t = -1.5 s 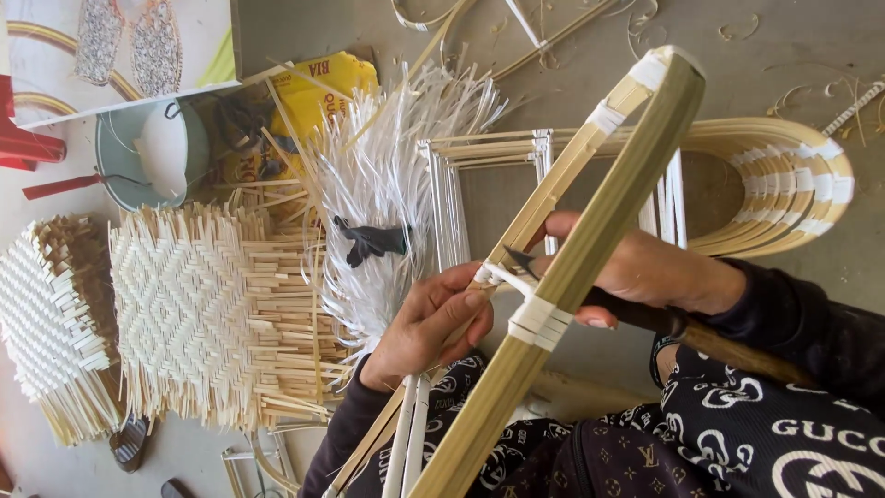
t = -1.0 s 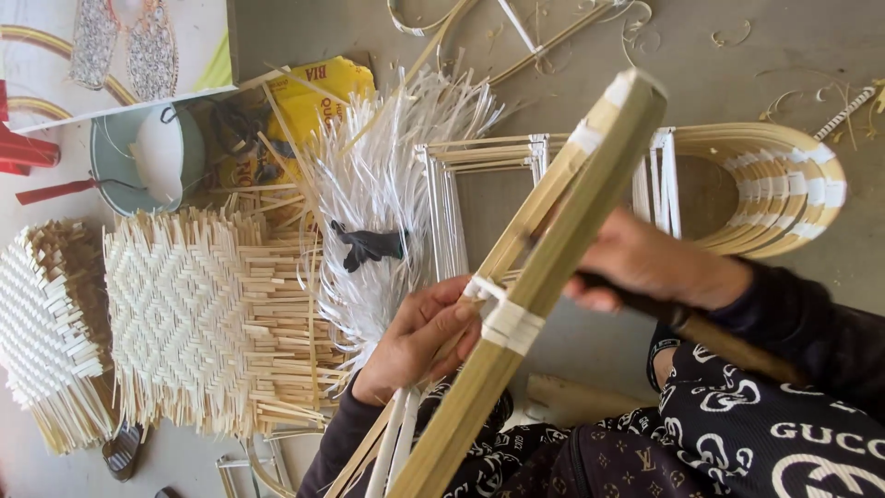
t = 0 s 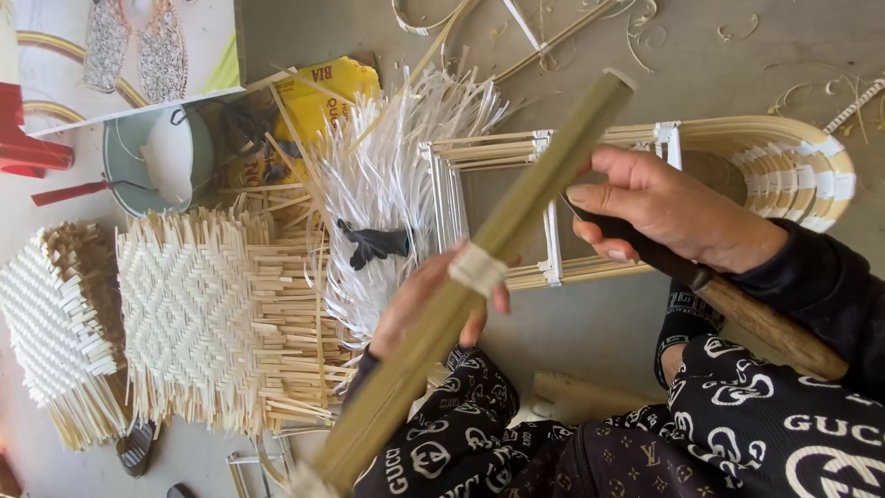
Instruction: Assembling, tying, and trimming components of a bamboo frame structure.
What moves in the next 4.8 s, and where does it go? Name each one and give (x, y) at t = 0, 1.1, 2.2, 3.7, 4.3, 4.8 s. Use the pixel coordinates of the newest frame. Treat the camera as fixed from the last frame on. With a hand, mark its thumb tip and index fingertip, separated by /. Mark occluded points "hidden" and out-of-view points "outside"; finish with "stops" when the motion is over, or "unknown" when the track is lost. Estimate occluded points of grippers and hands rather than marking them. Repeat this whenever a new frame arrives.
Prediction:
wooden-handled knife: (696, 278) (691, 301) (700, 316) (709, 299) (611, 215) hidden
arched bamboo frame with white rungs: (463, 290) (459, 326) (480, 353) (479, 381) (480, 312) (372, 301)
left hand: (450, 251)/(497, 257) (470, 264)/(502, 283) (470, 282)/(496, 296) (465, 287)/(506, 305) (470, 255)/(495, 269) (444, 236)/(491, 239)
right hand: (578, 200)/(557, 204) (567, 232)/(550, 240) (579, 241)/(564, 262) (595, 234)/(587, 232) (567, 219)/(589, 145) (554, 167)/(534, 134)

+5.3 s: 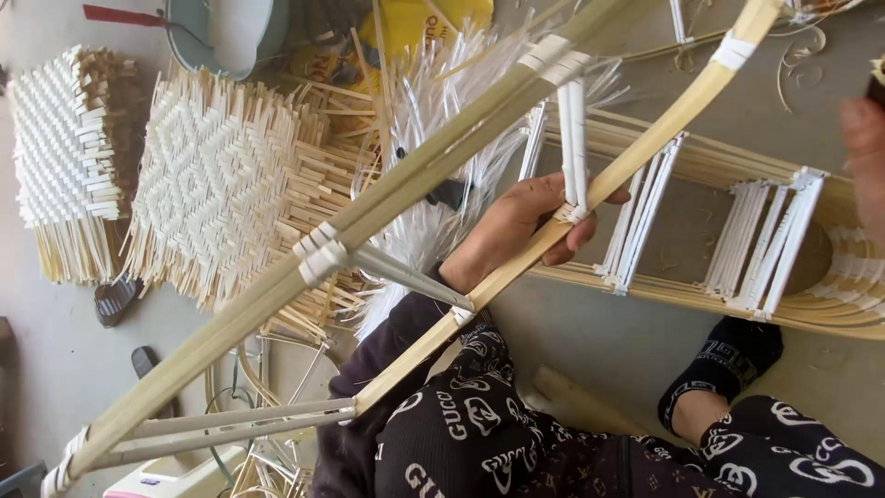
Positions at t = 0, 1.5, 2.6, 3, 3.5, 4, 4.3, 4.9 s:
wooden-handled knife: hidden outside (873, 488) stops
arched bamboo frame with white rungs: (456, 235) (618, 243) (694, 302) (686, 256) (682, 256) (680, 263) (678, 263) (670, 266)
left hand: (576, 185)/(621, 201) (574, 267)/(604, 249) (612, 196)/(669, 170) (624, 134)/(643, 118) (634, 150)/(651, 127) (734, 163)/(755, 170) (726, 91)/(758, 89) (713, 54)/(723, 60)
right hand: (835, 128)/(822, 132) (755, 188)/(723, 204) outside outside outside outside outside outside

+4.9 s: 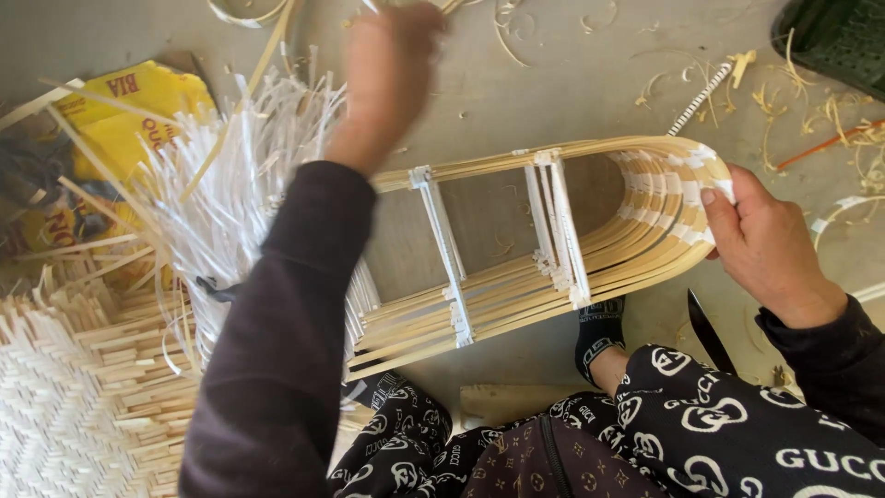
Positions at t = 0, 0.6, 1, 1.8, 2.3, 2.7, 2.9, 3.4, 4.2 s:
left hand: (417, 38)/(429, 41) (265, 226)/(309, 218) (304, 243)/(341, 238) (321, 249)/(346, 252) (324, 247)/(351, 251) (324, 255)/(349, 258) (329, 274)/(345, 268) (330, 272)/(349, 264) (325, 267)/(345, 261)
right hand: (709, 195)/(709, 177) (802, 159)/(732, 127) (756, 147)/(693, 149) (706, 148)/(655, 134) (654, 165)/(632, 141) (647, 172)/(634, 146) (645, 221)/(639, 195) (644, 253)/(645, 227) (649, 252)/(656, 231)

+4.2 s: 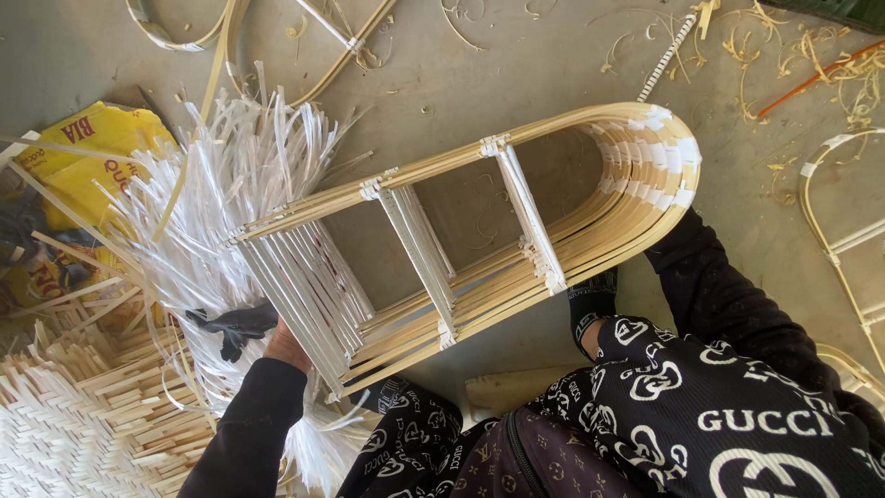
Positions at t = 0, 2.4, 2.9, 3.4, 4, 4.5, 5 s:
arched bamboo frame with white rungs: (855, 263) (654, 168) (481, 276) (467, 265) (446, 240) stops
left hand: (302, 289)/(322, 278) (280, 353)/(241, 276) (301, 361)/(302, 364) (293, 358)/(284, 330) (243, 336)/(144, 314) (270, 303)/(168, 253) (310, 286)/(224, 237)
right hand: (622, 216)/(626, 194) outside (695, 149)/(687, 132) (669, 140)/(658, 122) (711, 137)/(695, 108) (580, 212)/(572, 202) (582, 210)/(569, 205)

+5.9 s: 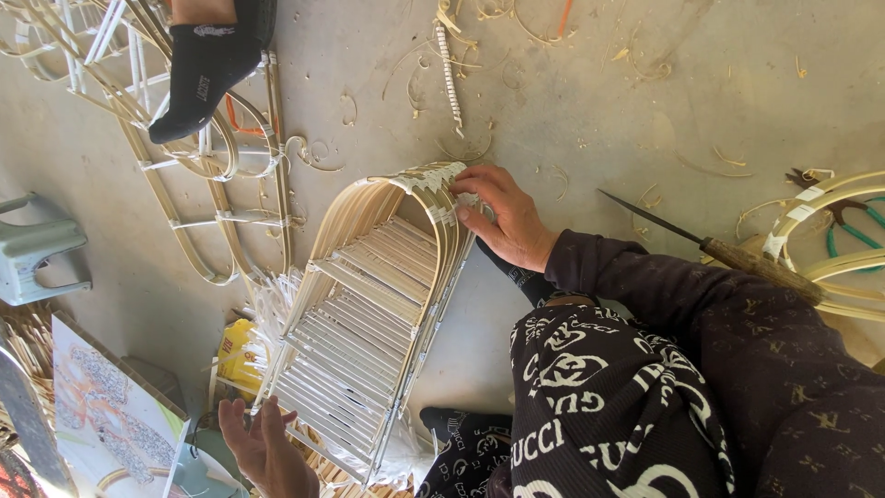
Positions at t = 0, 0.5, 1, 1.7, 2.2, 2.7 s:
arched bamboo frame with white rungs: (357, 315) (357, 315) (420, 301) (466, 288) (466, 286) (457, 283)
stack of arched bamboo frames: (373, 313) (373, 313) (427, 299) (473, 288) (471, 285) (462, 283)
left hand: (269, 403)/(225, 405) (237, 441)/(216, 434) (359, 426)/(381, 418) (421, 404)/(413, 389) (406, 393)/(410, 382) (402, 393)/(409, 387)
right hand: (460, 209)/(455, 188) (484, 152)/(477, 146) (484, 128)/(480, 134) (616, 109)/(598, 116) (695, 127)/(664, 132) (778, 126)/(730, 130)

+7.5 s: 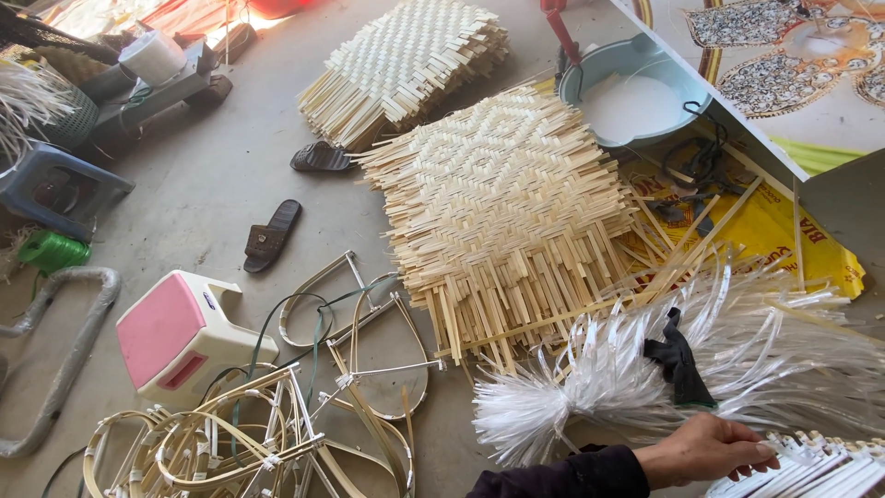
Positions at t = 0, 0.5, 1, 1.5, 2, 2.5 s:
stack of arched bamboo frames: (816, 470) (793, 479) outside stops
thin white plastic tying strip: hidden hidden (782, 469) (751, 433) (764, 445) (751, 443)
left hand: (766, 451)/(769, 470) (745, 436)/(757, 450) (725, 410)/(740, 407) (746, 452)/(753, 450) (758, 440)/(764, 441) (731, 453)/(779, 451)
right hand: outside (739, 488)/(755, 482) outside (764, 449)/(770, 434) (760, 454)/(756, 406) (737, 453)/(729, 451)

